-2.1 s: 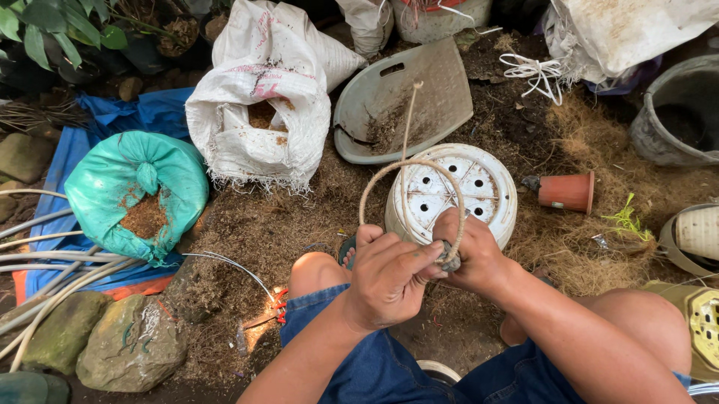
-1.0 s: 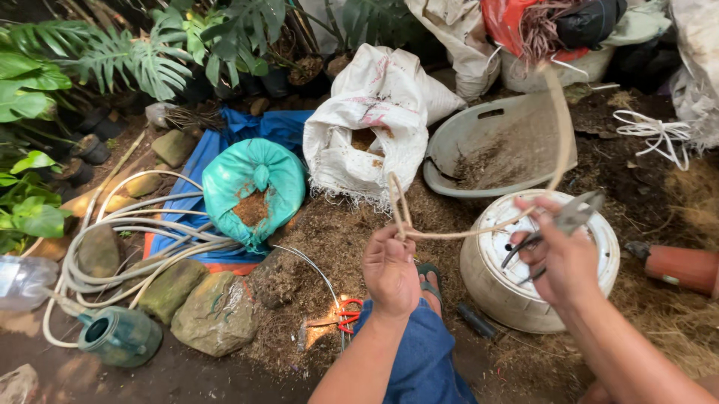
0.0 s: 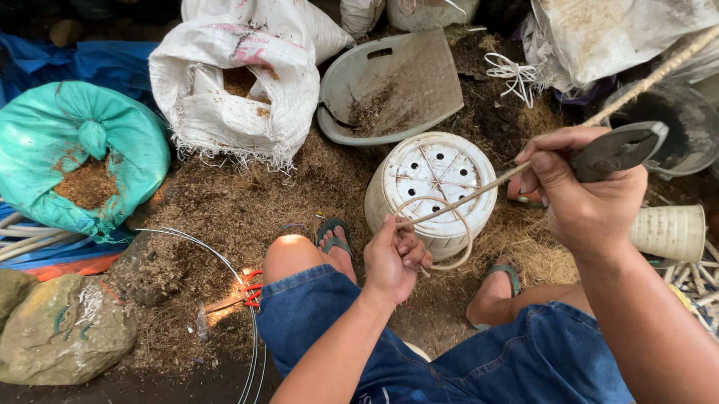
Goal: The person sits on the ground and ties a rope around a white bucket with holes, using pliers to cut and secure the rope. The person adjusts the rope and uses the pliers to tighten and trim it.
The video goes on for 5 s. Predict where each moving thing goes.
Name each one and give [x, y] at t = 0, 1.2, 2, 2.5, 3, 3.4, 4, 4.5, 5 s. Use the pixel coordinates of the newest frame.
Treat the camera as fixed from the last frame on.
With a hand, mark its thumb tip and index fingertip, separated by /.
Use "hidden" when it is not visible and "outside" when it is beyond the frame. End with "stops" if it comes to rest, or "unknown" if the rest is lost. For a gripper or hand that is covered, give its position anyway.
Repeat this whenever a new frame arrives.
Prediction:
stiff tan rope: [440, 211] [462, 238] [466, 224] [473, 226] [466, 220] [408, 187] [457, 215] [464, 192] [450, 205]
metal pliers: [616, 153] [673, 216] [705, 216] [696, 218] outside [546, 265] [465, 220] [555, 258] [555, 258]
left hand: [387, 213]/[409, 229] [408, 272]/[438, 225] [401, 233]/[429, 222] [410, 234]/[435, 233] [405, 233]/[425, 229] [358, 190]/[373, 169] [411, 197]/[435, 180] [464, 234]/[438, 172] [459, 230]/[443, 174]
right hand: [537, 153]/[544, 147] [625, 204]/[626, 199] [638, 185]/[632, 190] [577, 197]/[592, 183] [616, 183]/[629, 163] [507, 241]/[515, 214] [450, 223]/[465, 221] [488, 215]/[476, 197] [485, 216]/[473, 187]

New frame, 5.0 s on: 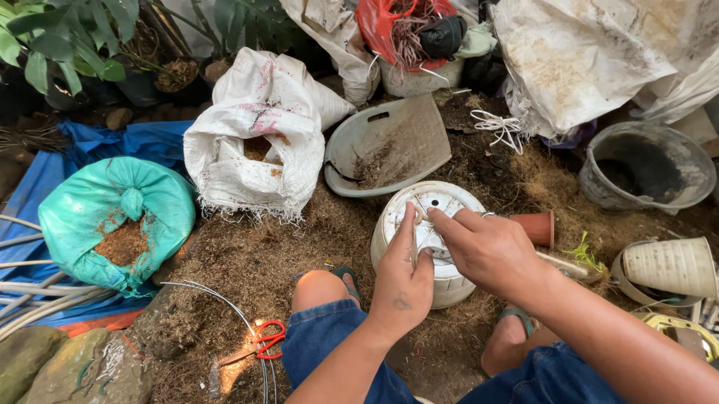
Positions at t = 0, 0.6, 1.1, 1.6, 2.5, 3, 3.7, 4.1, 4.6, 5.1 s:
stiff tan rope: [418, 230] [403, 237] [496, 242] [483, 280] [480, 296] [454, 255] [376, 229] [344, 224] [349, 213] [354, 203]
metal pliers: [442, 255] [442, 255] [442, 255] [442, 255] [442, 255] [442, 255] [442, 255] [452, 247] [454, 231] [455, 232]
left hand: [428, 251]/[409, 204] [410, 251]/[385, 206] [440, 259]/[451, 229] [455, 280]/[450, 257] [438, 247]/[468, 273] [441, 253]/[451, 242] [392, 245]/[408, 228] [334, 224]/[361, 219] [359, 214]/[378, 223] [371, 199]/[393, 203]
right hand: [450, 237]/[434, 213] [443, 257]/[417, 230] [487, 232]/[472, 216] [491, 245]/[461, 239] [465, 259]/[452, 233] [500, 209]/[482, 198] [401, 193]/[395, 182] [477, 274]/[465, 242] [462, 259]/[462, 252] [461, 277]/[433, 228]

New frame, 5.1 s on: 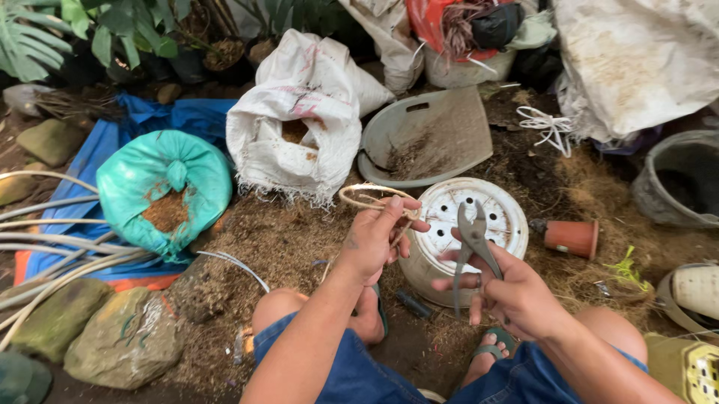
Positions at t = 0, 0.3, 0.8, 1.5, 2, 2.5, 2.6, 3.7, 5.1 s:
stiff tan rope: [379, 202] [387, 203] [392, 209] [393, 213] [395, 215] [396, 216] [394, 216] [405, 222] [408, 211]
metal pliers: [473, 244] [501, 227] [465, 222] [464, 219] [464, 220] [467, 235] [468, 236] [473, 252] [491, 210]
left hand: [396, 199]/[418, 206] [397, 194]/[425, 202] [412, 198]/[439, 205] [406, 197]/[437, 201] [403, 199]/[435, 208] [419, 209]/[430, 226] [421, 211]/[431, 226] [434, 232]/[439, 252] [449, 199]/[472, 201]
right hand: [481, 288]/[456, 235] [499, 263]/[489, 203] [498, 239]/[482, 196] [499, 220]/[482, 180] [494, 218]/[481, 180] [493, 244]/[476, 203] [492, 247]/[475, 206] [491, 260]/[473, 219] [531, 215]/[519, 175]

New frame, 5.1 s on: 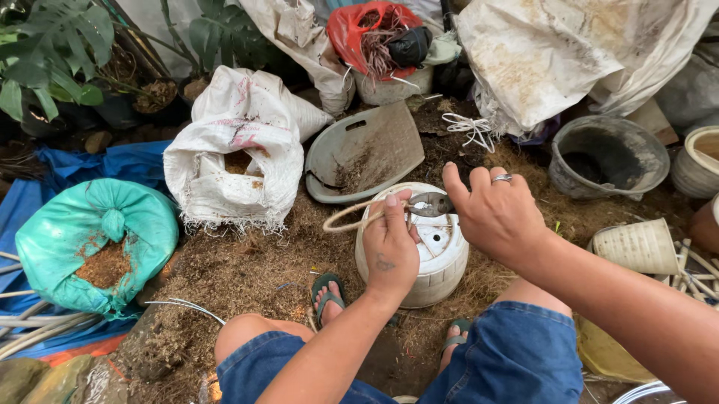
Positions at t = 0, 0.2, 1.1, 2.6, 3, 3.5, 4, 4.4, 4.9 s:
stiff tan rope: [357, 215] [363, 199] [371, 197] [310, 246] [313, 252] [317, 267] [322, 276] [317, 279] [312, 278]
metal pliers: [434, 204] [440, 193] [452, 197] [375, 300] [378, 298] [379, 303] [387, 317] [382, 320] [375, 318]
left hand: [393, 198]/[415, 198] [438, 205]/[419, 180] [438, 209]/[427, 199] [323, 259]/[347, 241] [329, 265]/[352, 250] [343, 281]/[353, 264] [366, 312]/[349, 283] [355, 311]/[343, 282] [357, 313]/[340, 283]
right hand: [468, 203]/[453, 169] [470, 196]/[455, 165] [491, 203]/[488, 190] [392, 330]/[376, 324] [388, 327]/[386, 326] [386, 327]/[376, 327] [396, 344]/[387, 340] [397, 342]/[380, 335] [390, 340]/[365, 333]

